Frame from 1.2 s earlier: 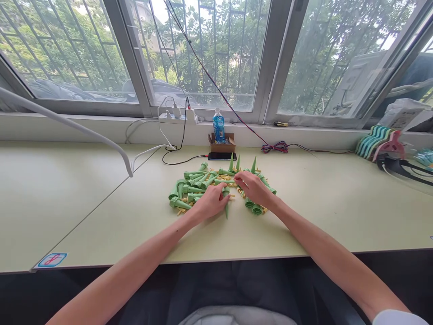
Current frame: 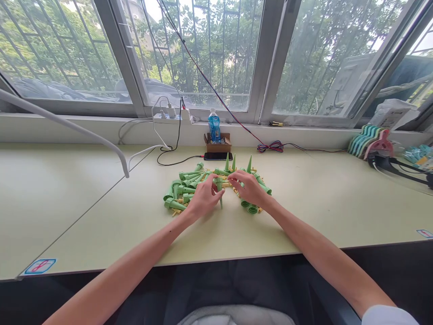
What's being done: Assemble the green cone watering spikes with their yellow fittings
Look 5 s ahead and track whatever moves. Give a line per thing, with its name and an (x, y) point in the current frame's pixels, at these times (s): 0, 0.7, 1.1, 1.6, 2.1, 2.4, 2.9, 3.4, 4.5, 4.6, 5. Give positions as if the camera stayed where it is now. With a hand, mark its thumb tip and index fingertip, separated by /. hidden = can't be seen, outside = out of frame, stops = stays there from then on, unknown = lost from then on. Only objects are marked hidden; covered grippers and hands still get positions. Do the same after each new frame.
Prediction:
right hand: (231, 181)/(228, 183) (231, 181)/(229, 183) (229, 184)/(228, 185) (228, 185)/(227, 185) (228, 184)/(227, 186) (229, 183)/(228, 187) (228, 185)/(227, 183) (229, 182)/(228, 185) (228, 184)/(230, 185) (228, 184)/(230, 184) (229, 182)/(234, 190)

